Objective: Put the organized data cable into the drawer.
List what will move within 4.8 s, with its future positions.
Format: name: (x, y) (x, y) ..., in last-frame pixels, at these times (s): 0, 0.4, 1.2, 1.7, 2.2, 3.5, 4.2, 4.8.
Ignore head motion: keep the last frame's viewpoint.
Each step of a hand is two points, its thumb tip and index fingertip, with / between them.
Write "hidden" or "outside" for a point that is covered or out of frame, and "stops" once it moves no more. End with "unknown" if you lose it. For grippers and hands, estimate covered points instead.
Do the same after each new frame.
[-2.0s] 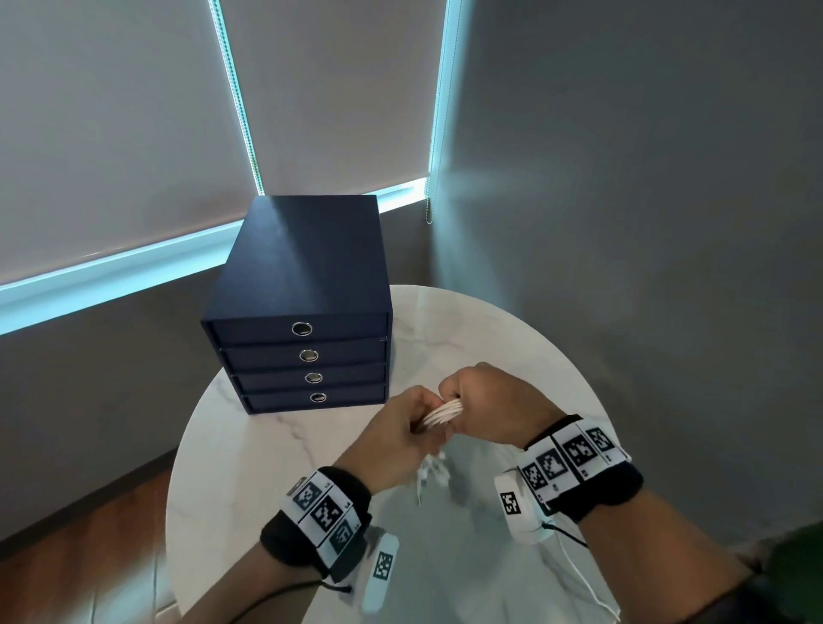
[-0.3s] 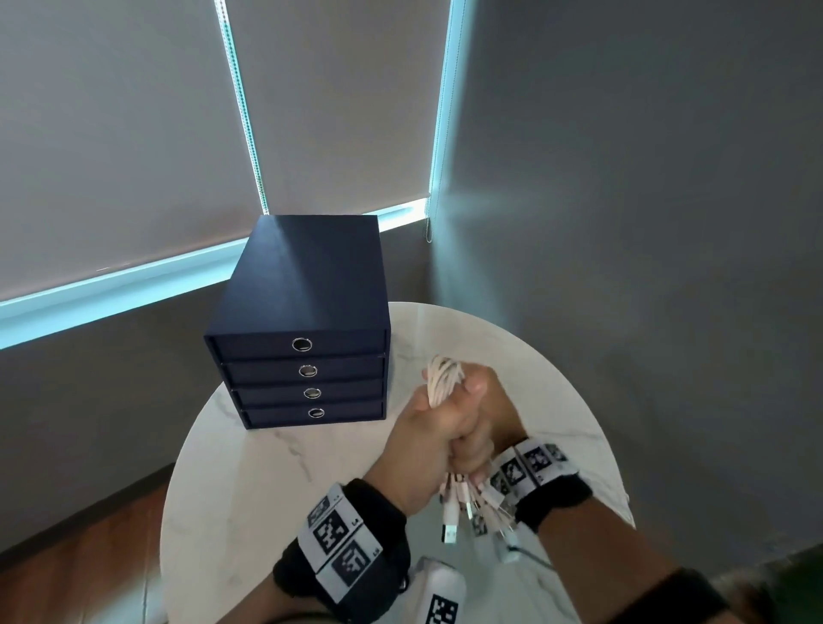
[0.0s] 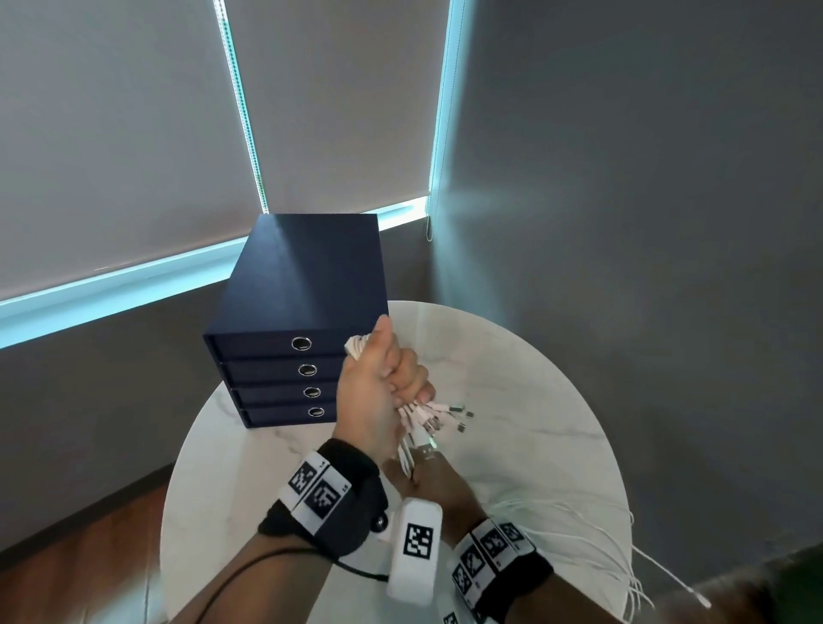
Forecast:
bundle of white data cables: (405, 412) (382, 415) (440, 457) (448, 420) (439, 405) (400, 385) (379, 387) (411, 404)
left hand: (388, 319)/(382, 378) (361, 354)/(366, 403) (463, 446)/(442, 479) (478, 445)/(475, 458) (456, 403)/(445, 441) (407, 354)/(406, 365) (400, 380)/(384, 369) (444, 429)/(417, 404)
right hand: (381, 454)/(394, 471) (384, 498)/(413, 521) (462, 471)/(487, 459) (450, 404)/(424, 415) (445, 390)/(438, 403) (386, 453)/(401, 471) (391, 481)/(397, 492) (413, 482)/(405, 485)

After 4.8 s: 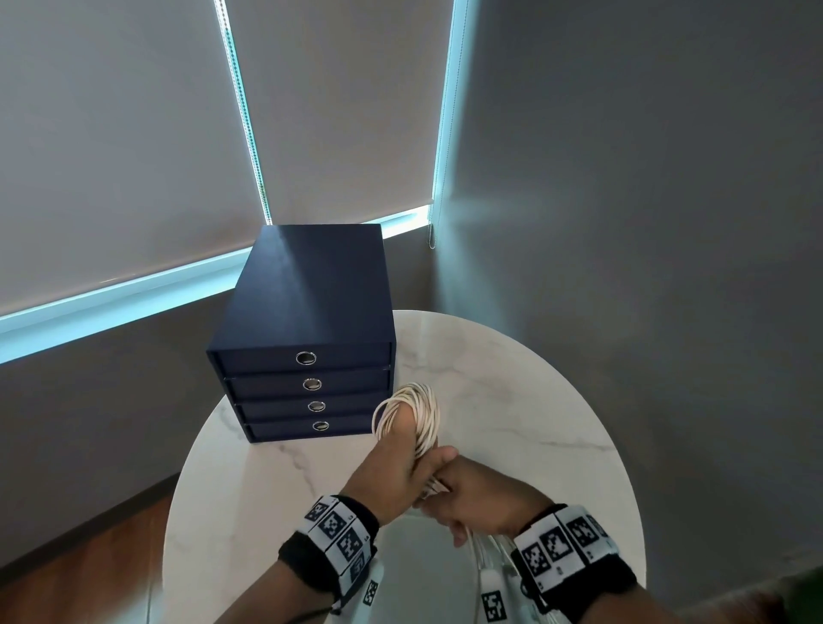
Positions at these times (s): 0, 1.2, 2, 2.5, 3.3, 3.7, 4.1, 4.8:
bundle of white data cables: (419, 422) (438, 456) (435, 432) (438, 422) (438, 419) (445, 430) (440, 421) (448, 388)
left hand: (453, 448)/(425, 421) (419, 465)/(412, 462) (431, 451)/(423, 458) (423, 441)/(416, 450) (415, 452)/(410, 455) (454, 442)/(444, 456) (428, 392)/(426, 430) (438, 362)/(437, 400)
right hand: (422, 503)/(414, 507) (468, 488)/(455, 438) (451, 434)/(438, 411) (455, 448)/(461, 420) (482, 421)/(480, 429) (486, 418)/(475, 411) (446, 425)/(442, 430) (435, 425)/(437, 410)

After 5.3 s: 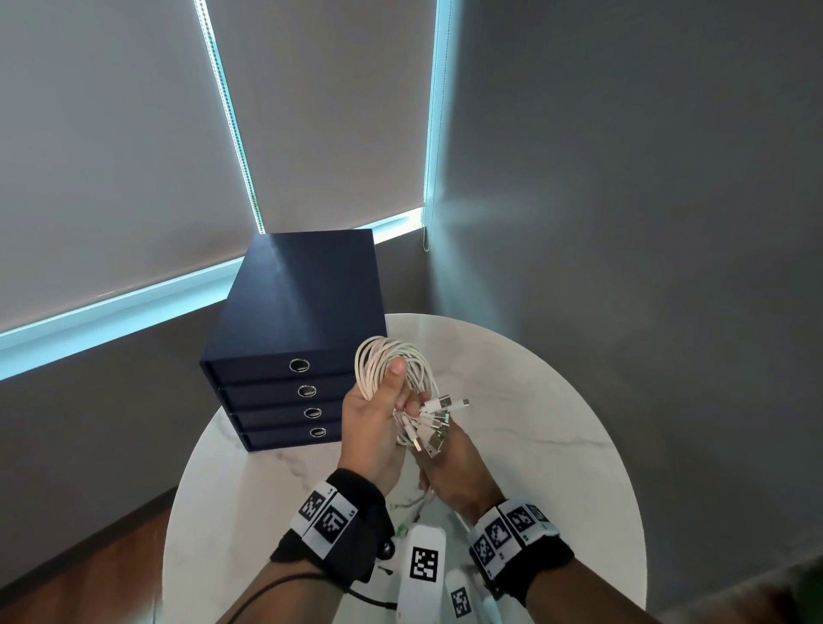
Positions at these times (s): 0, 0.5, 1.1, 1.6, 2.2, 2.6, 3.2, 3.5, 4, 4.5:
bundle of white data cables: (406, 380) (372, 396) (393, 404) (385, 413) (402, 435) (398, 420) (392, 420) (370, 421) (365, 415) (379, 411)
left hand: (408, 362)/(406, 391) (414, 394)/(387, 392) (437, 431)/(410, 404) (435, 510)/(400, 409) (415, 510)/(400, 460) (420, 498)/(405, 447) (410, 446)/(408, 431) (384, 437)/(385, 435) (382, 435)/(382, 437) (394, 407)/(396, 409)
right hand: (411, 436)/(408, 424) (398, 489)/(391, 484) (418, 478)/(414, 481) (417, 486)/(406, 489) (441, 480)/(426, 490) (424, 480)/(414, 486) (444, 391)/(432, 378) (508, 392)/(492, 386) (609, 393)/(609, 397) (451, 472)/(453, 486)

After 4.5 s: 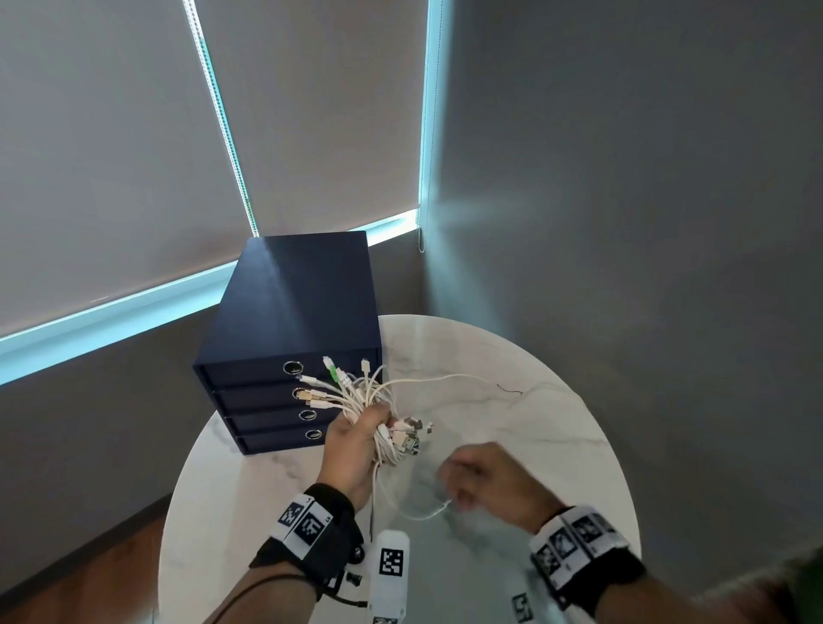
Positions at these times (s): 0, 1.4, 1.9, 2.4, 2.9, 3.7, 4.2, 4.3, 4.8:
bundle of white data cables: (373, 412) (382, 424) (397, 429) (399, 421) (422, 431) (360, 396) (363, 403) (361, 405) (348, 404)
left hand: (388, 408)/(390, 410) (411, 424)/(406, 441) (410, 424)/(417, 417) (405, 409)/(390, 421) (437, 437)/(431, 432) (366, 386)/(368, 393) (392, 390)/(386, 409) (384, 385)/(378, 403) (368, 388)/(362, 401)
right hand: (444, 471)/(447, 486) (415, 383)/(414, 378) (420, 403)/(416, 370) (417, 392)/(422, 411) (441, 329)/(455, 346) (405, 478)/(406, 492) (409, 448)/(422, 455) (411, 452)/(421, 461) (429, 426)/(426, 420)

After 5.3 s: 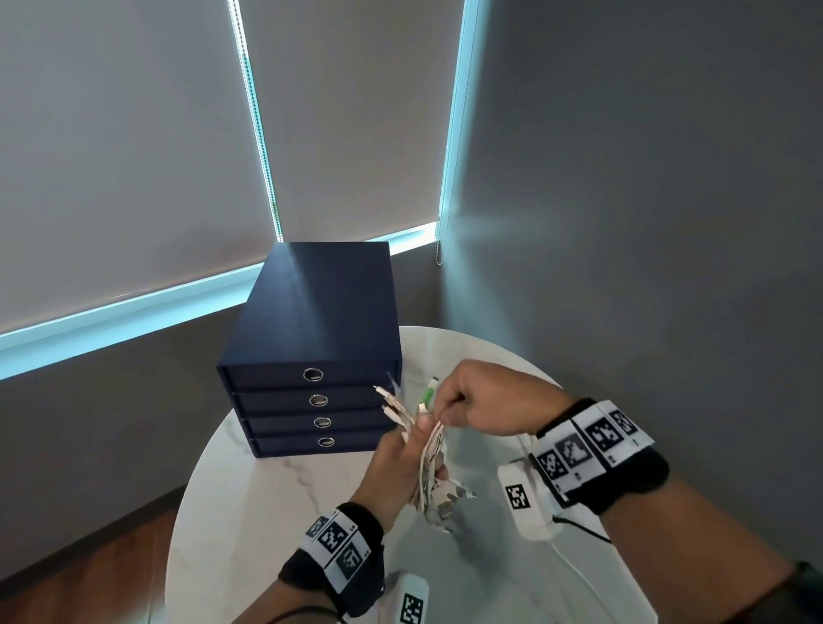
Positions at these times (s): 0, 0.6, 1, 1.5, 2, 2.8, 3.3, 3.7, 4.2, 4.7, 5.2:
bundle of white data cables: (430, 457) (435, 430) (401, 419) (381, 408) (408, 427) (391, 397) (365, 405) (374, 414) (393, 429) (418, 434) (407, 421)
left hand: (430, 410)/(442, 461) (437, 409)/(441, 429) (400, 385)/(406, 405) (398, 386)/(405, 422) (422, 400)/(424, 440) (396, 371)/(395, 394) (373, 381)/(385, 404) (392, 394)/(396, 406) (422, 421)/(422, 419) (424, 421)/(434, 411) (407, 424)/(406, 414)
right hand: (444, 417)/(436, 425) (463, 384)/(455, 398) (428, 480)/(414, 482) (416, 462)/(415, 484) (431, 420)/(427, 443) (453, 431)/(443, 448) (411, 450)/(401, 443) (401, 433)/(401, 438) (401, 447)/(416, 440) (438, 389)/(409, 408) (419, 418)/(430, 407)

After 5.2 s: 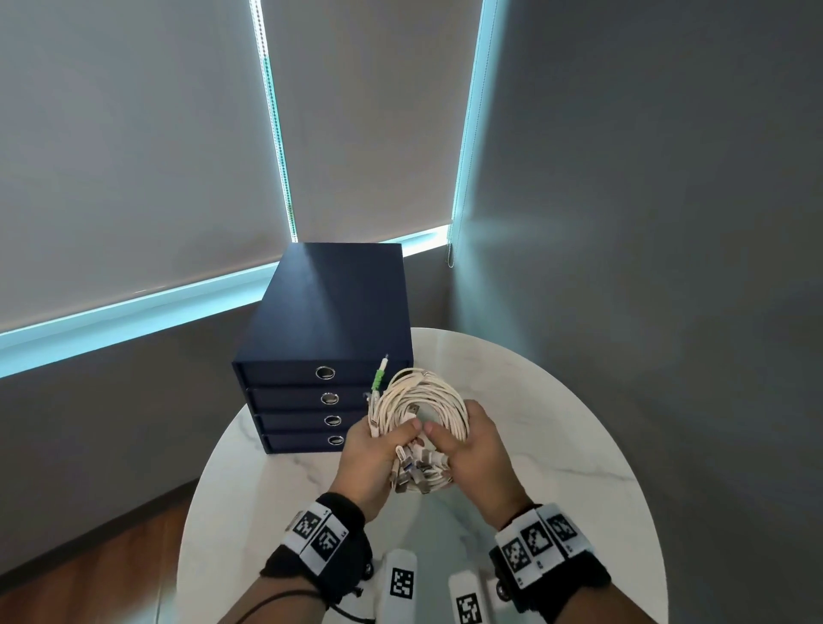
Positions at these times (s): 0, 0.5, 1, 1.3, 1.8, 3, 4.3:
bundle of white data cables: (418, 422) (425, 475) (413, 492) (398, 485) (373, 502) (284, 529) (347, 470)
navy drawer with ring pull: (336, 440) (336, 440) (336, 440) (336, 440) (336, 440) (329, 441) (322, 518)
left hand: (418, 425)/(416, 415) (421, 468)/(430, 430) (413, 492)/(408, 465) (403, 479)/(393, 463) (372, 481)/(375, 446) (267, 523)/(273, 491) (334, 456)/(319, 449)
right hand: (430, 418)/(441, 409) (426, 461)/(383, 388) (424, 489)/(413, 463) (400, 475)/(398, 454) (381, 502)/(371, 486) (326, 461)/(329, 444) (324, 554)/(314, 531)

